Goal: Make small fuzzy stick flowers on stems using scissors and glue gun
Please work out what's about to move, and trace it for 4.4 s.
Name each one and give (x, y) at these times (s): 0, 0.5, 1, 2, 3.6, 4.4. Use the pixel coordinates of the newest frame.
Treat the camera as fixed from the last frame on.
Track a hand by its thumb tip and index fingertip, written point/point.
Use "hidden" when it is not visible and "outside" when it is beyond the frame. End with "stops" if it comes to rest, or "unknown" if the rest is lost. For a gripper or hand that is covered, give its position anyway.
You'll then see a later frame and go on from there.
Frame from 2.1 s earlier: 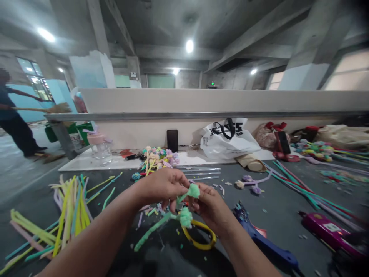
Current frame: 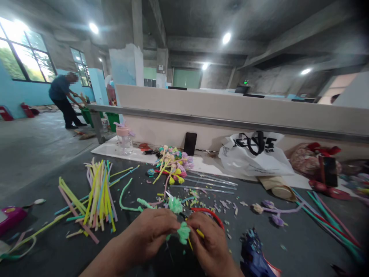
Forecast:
mint green three-flower sprig: (178, 215) (175, 217) (177, 222) (166, 201) (156, 158) (156, 159)
pastel flower on long pink stem: (167, 187) (167, 187) (167, 187) (167, 187) (167, 187) (175, 191)
left hand: (170, 231)/(183, 236) (166, 233)/(183, 233) (171, 236)/(184, 240) (165, 196)/(163, 191) (174, 170)/(173, 169) (179, 190)/(177, 191)
right hand: (189, 228)/(186, 232) (187, 228)/(182, 230) (190, 228)/(183, 236) (168, 240)/(166, 246) (169, 238)/(159, 230) (191, 209)/(186, 205)

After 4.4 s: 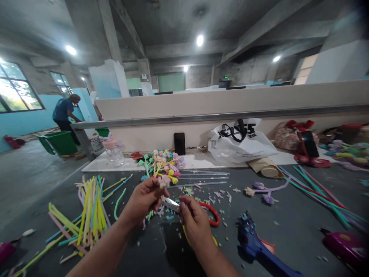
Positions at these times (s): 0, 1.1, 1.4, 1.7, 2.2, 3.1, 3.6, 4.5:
pastel flower on long pink stem: (160, 190) (147, 229) (135, 240) (141, 225) (149, 236) stops
yellow three-flower sprig: (171, 178) (171, 178) (171, 178) (171, 178) (170, 174) (165, 197) (156, 204) (157, 209)
left hand: (165, 188)/(164, 190) (154, 199)/(152, 208) (147, 227)/(149, 232) (154, 213)/(156, 215) (170, 171)/(170, 168) (168, 207)/(167, 205) (164, 211)/(163, 209) (167, 217)/(164, 212)
right hand: (182, 205)/(178, 202) (163, 234)/(155, 234) (163, 229)/(156, 235) (166, 228)/(161, 237) (170, 233)/(166, 242) (178, 207)/(176, 214) (174, 217)/(170, 210) (172, 222)/(168, 211)

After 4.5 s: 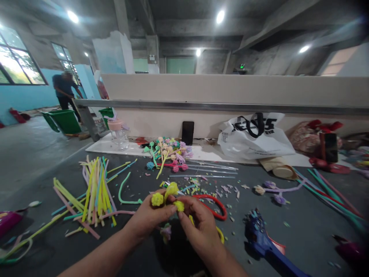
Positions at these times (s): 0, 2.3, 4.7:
yellow three-flower sprig: (167, 199) (153, 168) (160, 146)
bright pink flower sprig: (175, 166) (175, 166) (154, 144)
left hand: (177, 208)/(173, 202) (156, 174)/(154, 178) (155, 146)/(153, 144)

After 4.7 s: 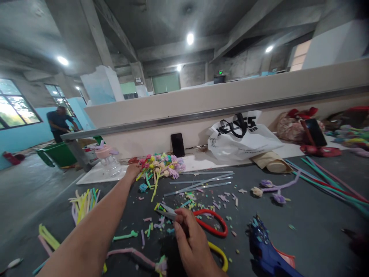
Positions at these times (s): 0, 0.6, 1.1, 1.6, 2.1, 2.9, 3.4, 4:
bright pink flower sprig: (142, 165) (141, 169) (140, 173) stops
lilac and blue flower sprig: hidden (166, 160) (168, 157) (160, 152) (162, 157) (144, 155) (154, 157) (154, 156)
left hand: (145, 165)/(144, 163) (158, 164)/(157, 161) (169, 160)/(168, 158) (163, 155)/(165, 154) (167, 168)/(166, 166) (147, 158)/(147, 158) (155, 157)/(153, 154) unknown

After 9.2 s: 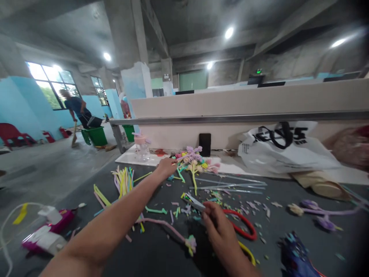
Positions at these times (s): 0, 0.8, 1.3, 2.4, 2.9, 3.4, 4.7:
pastel flower on long pink stem: (167, 225) (180, 240) (189, 233) (207, 231) (195, 228) (169, 189) (187, 212)
curved mint green fuzzy stem: (149, 210) (149, 210) (149, 210) (149, 210) (149, 210) hidden (207, 228)
right hand: (206, 214)/(204, 206) (205, 218)/(203, 209) (208, 219)/(204, 212) (208, 210)/(209, 215) (204, 214)/(202, 215) (201, 218)/(199, 211) (208, 229)/(207, 228)

